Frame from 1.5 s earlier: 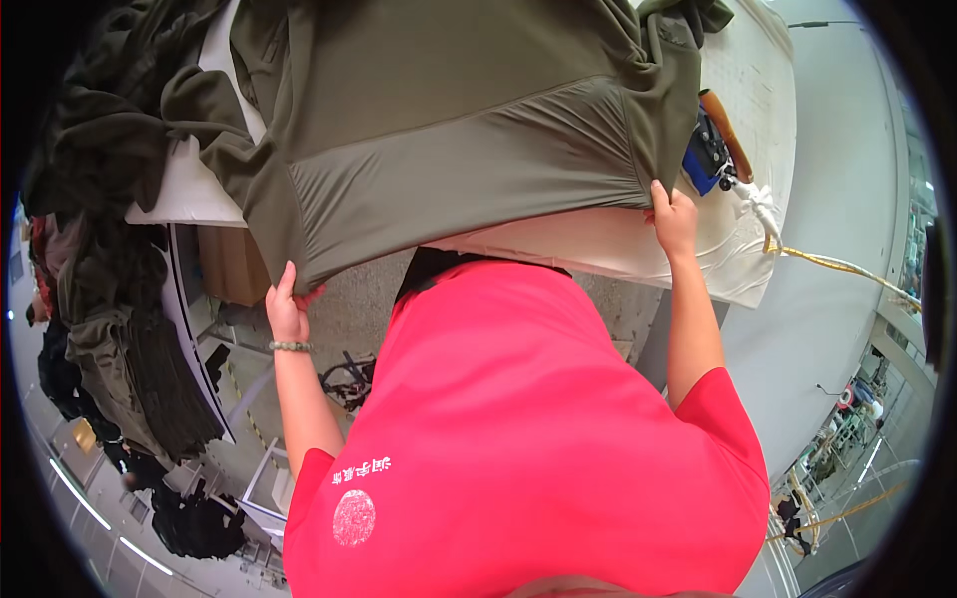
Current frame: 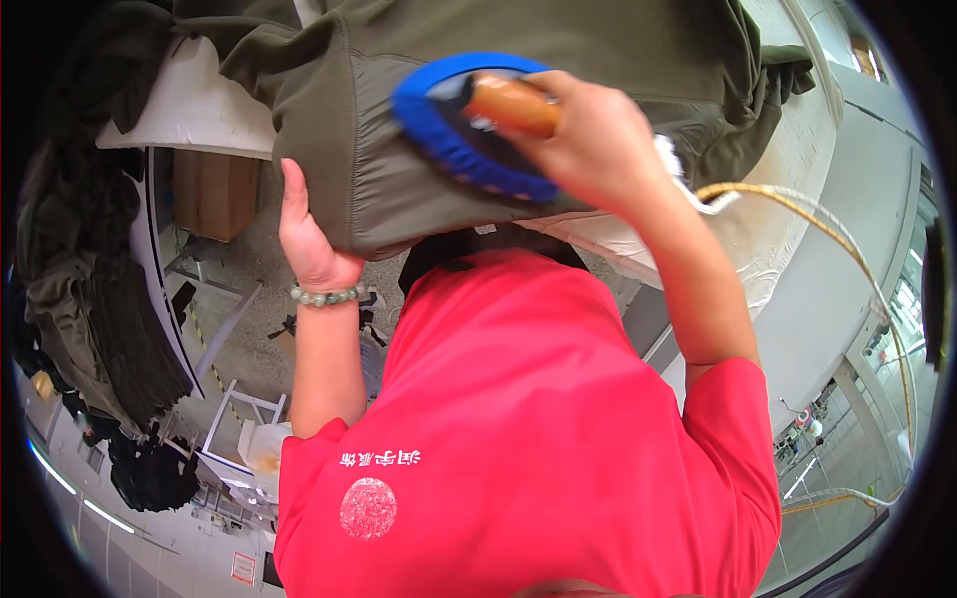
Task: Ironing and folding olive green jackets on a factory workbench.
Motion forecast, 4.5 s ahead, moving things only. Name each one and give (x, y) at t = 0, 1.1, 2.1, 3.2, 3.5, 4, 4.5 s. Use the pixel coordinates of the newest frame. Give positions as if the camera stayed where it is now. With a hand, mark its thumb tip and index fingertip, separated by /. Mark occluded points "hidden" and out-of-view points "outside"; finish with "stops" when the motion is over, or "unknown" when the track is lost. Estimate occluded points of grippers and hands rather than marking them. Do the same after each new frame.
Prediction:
olive green fleece jacket: (493, 82) (649, 93) (589, 36) (538, 46) (605, 45) (649, 15) (588, 69)
blue steam iron with wooden handle: (486, 127) (734, 251) (760, 208) (767, 217) (771, 225) stops
left hand: (280, 166)/(323, 133) (646, 32)/(661, 6) (285, 2)/(293, 12) (288, 220)/(294, 197) (270, 102)/(285, 92) (275, 36)/(269, 68) (285, 152)/(288, 168)
right hand: (514, 127)/(527, 93) (741, 247)/(745, 260) (763, 214)/(770, 207) (776, 197)/(789, 196) (686, 154)/(678, 168) (766, 137)/(757, 165) (690, 199)/(685, 225)

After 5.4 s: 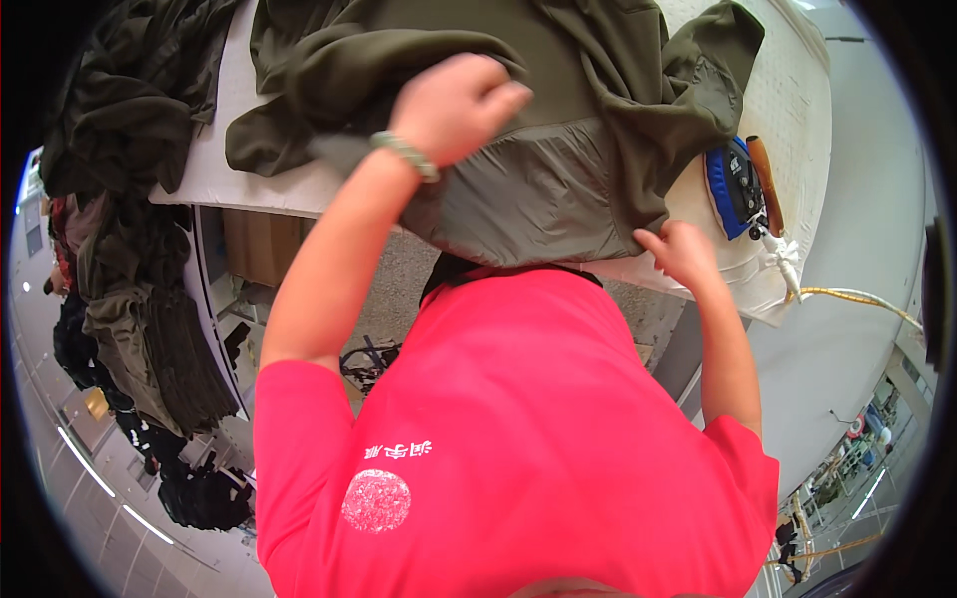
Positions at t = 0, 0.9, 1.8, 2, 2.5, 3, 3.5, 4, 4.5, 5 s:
olive green fleece jacket: (531, 112) (510, 114) (485, 76) (301, 127) (211, 463) (194, 478) (157, 471) (131, 382) (145, 312) (122, 327)
left hand: (508, 100)/(496, 86) (467, 170)/(454, 136) (428, 47)/(442, 46) (171, 289)/(177, 274) (264, 526)/(261, 519) (224, 537)/(223, 524) (227, 559)/(214, 550) (110, 473)/(106, 459) (121, 361)/(119, 368) (77, 320)/(81, 312)
right hand: (647, 231)/(664, 250) (754, 173)/(766, 175) (631, 213)/(641, 236) (609, 155)/(605, 174) (92, 283)/(87, 287) unknown

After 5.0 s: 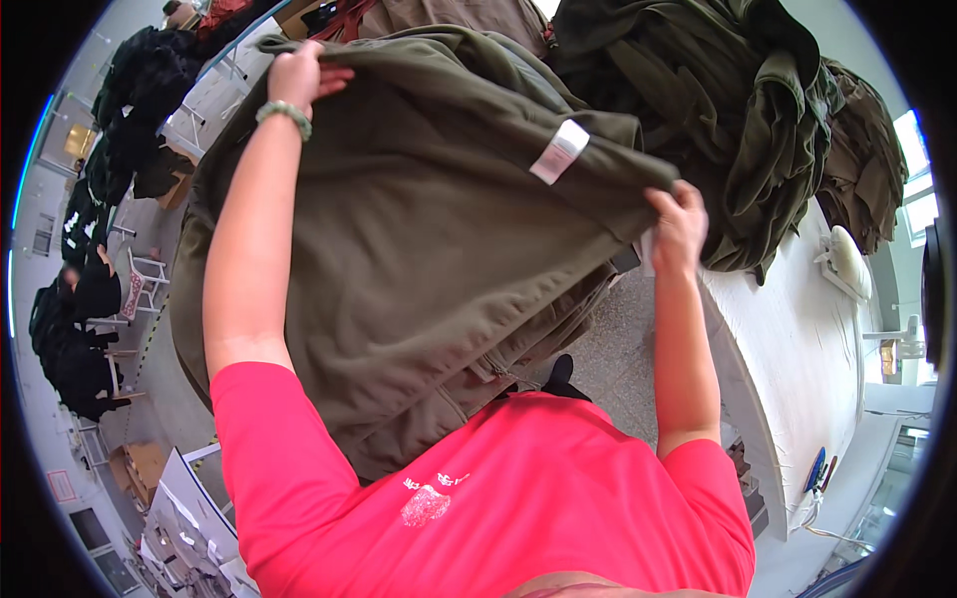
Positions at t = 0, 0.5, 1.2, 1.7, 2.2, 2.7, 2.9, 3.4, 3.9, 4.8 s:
olive green fleece jacket: (426, 217) (411, 238) (380, 269) (361, 262) (361, 262) (370, 255) (367, 255) (356, 248) (367, 251) (489, 171)
left hand: (320, 42)/(333, 51) (268, 115)/(273, 118) (225, 391)/(205, 389) (306, 433)/(327, 409) (312, 419)/(322, 406) (344, 473)/(317, 465) (332, 459)/(296, 450) (320, 484)/(293, 455) (394, 483)/(385, 473) (816, 530)/(801, 536)
right hand: (650, 185)/(659, 178) (586, 306)/(546, 271) (484, 175)/(466, 155) (214, 234)/(230, 226) (171, 175)/(177, 183) (224, 93)/(235, 98) (257, 106)/(260, 78) (428, 393)/(379, 365) (460, 434)/(422, 410) (576, 545)/(571, 547)

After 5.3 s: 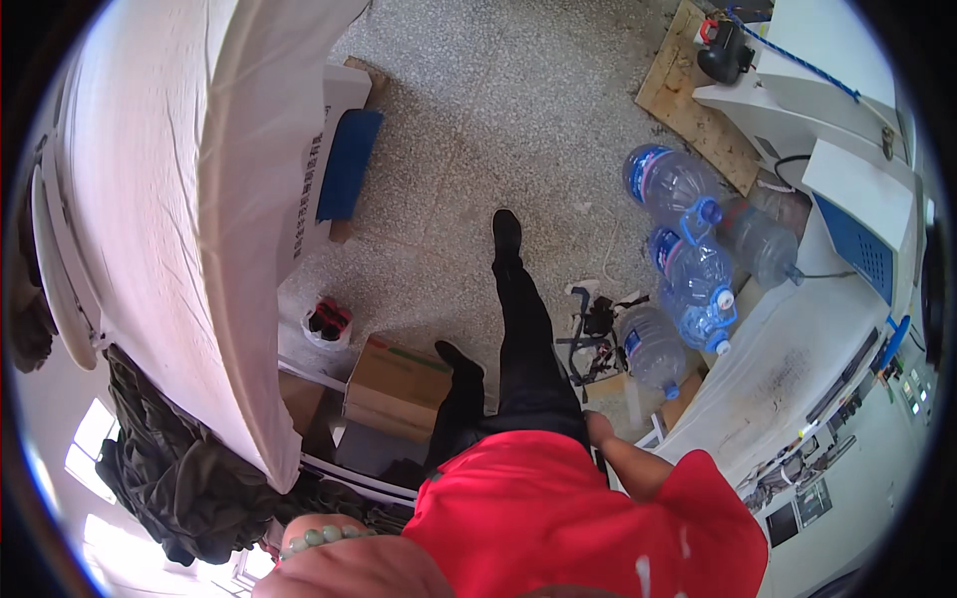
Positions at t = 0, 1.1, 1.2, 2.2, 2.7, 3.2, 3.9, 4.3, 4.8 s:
left hand: outside (473, 278)/(439, 223) (460, 283)/(427, 224) (289, 333)/(291, 313) (300, 342)/(307, 327) (381, 342)/(390, 339) (350, 333)/(359, 328) (350, 360)/(362, 355) (281, 417)/(284, 414)
right hand: (573, 416)/(575, 416) (561, 368)/(559, 370) (562, 364)/(561, 365) (581, 245)/(582, 244) (105, 498)/(114, 423) unknown

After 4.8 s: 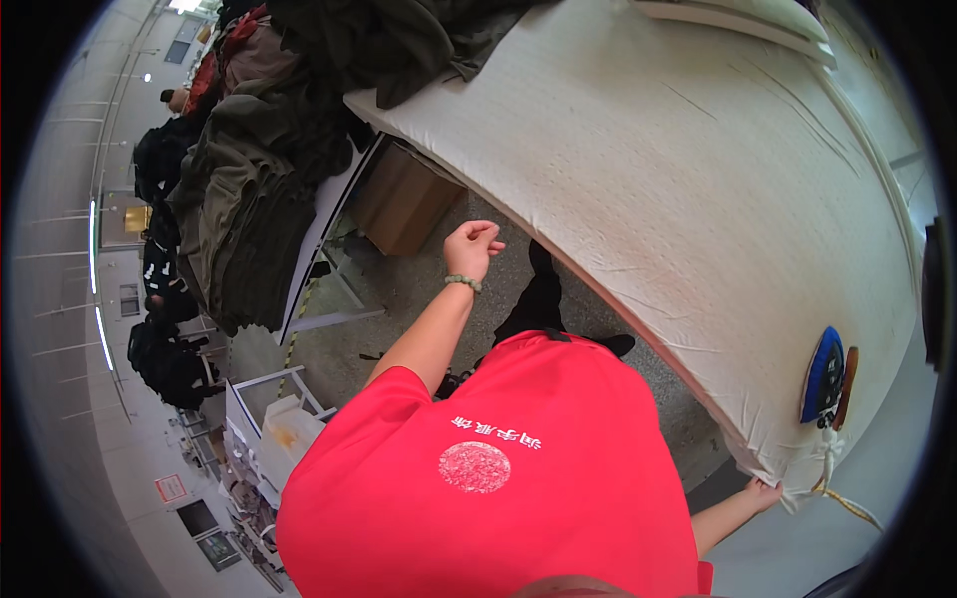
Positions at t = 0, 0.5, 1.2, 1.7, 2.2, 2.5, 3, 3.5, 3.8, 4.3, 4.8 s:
olive green fleece garment: hidden hidden outside outside outside outside outside (749, 153) (750, 174) stops
left hand: (492, 226)/(493, 227) (518, 121)/(528, 120) (378, 112)/(374, 89) (448, 190)/(455, 189) (458, 290)/(464, 294) (454, 254)/(462, 258) (440, 262)/(444, 271) (467, 166)/(469, 164) (715, 527)/(733, 505) unknown
right hand: (785, 480)/(780, 470) (563, 165)/(544, 155) (362, 98)/(361, 125) outside/(363, 3) outside outside unknown

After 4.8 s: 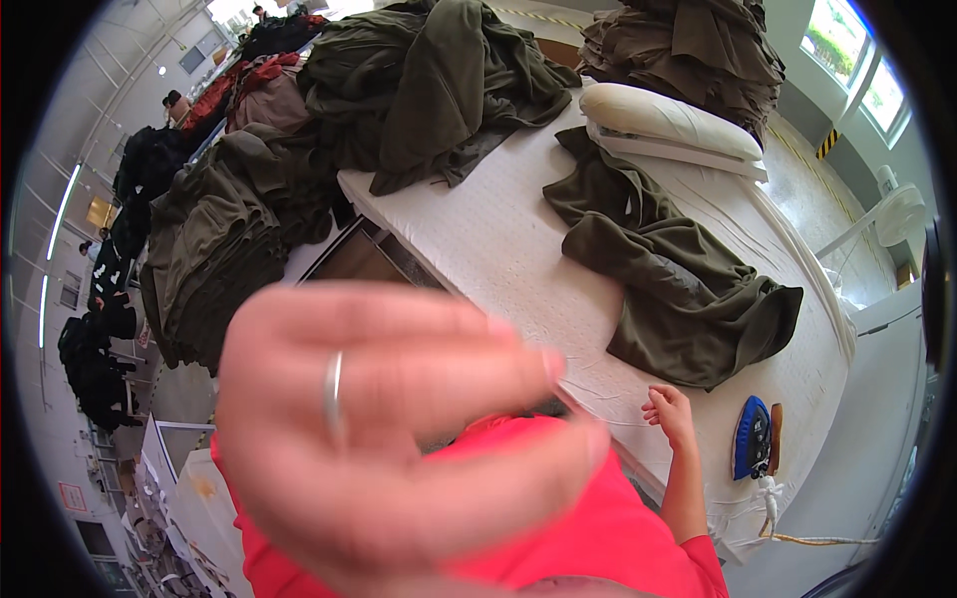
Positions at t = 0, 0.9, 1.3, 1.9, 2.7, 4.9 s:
left hand: (518, 414)/(622, 416) (649, 370)/(672, 320) (679, 386)/(723, 328) (650, 381)/(699, 357) (717, 335)/(696, 236) unknown
right hand: (653, 389)/(649, 386) (501, 271)/(514, 265) (542, 281)/(546, 264) (673, 243)/(583, 233) (742, 244)/(655, 201) unknown

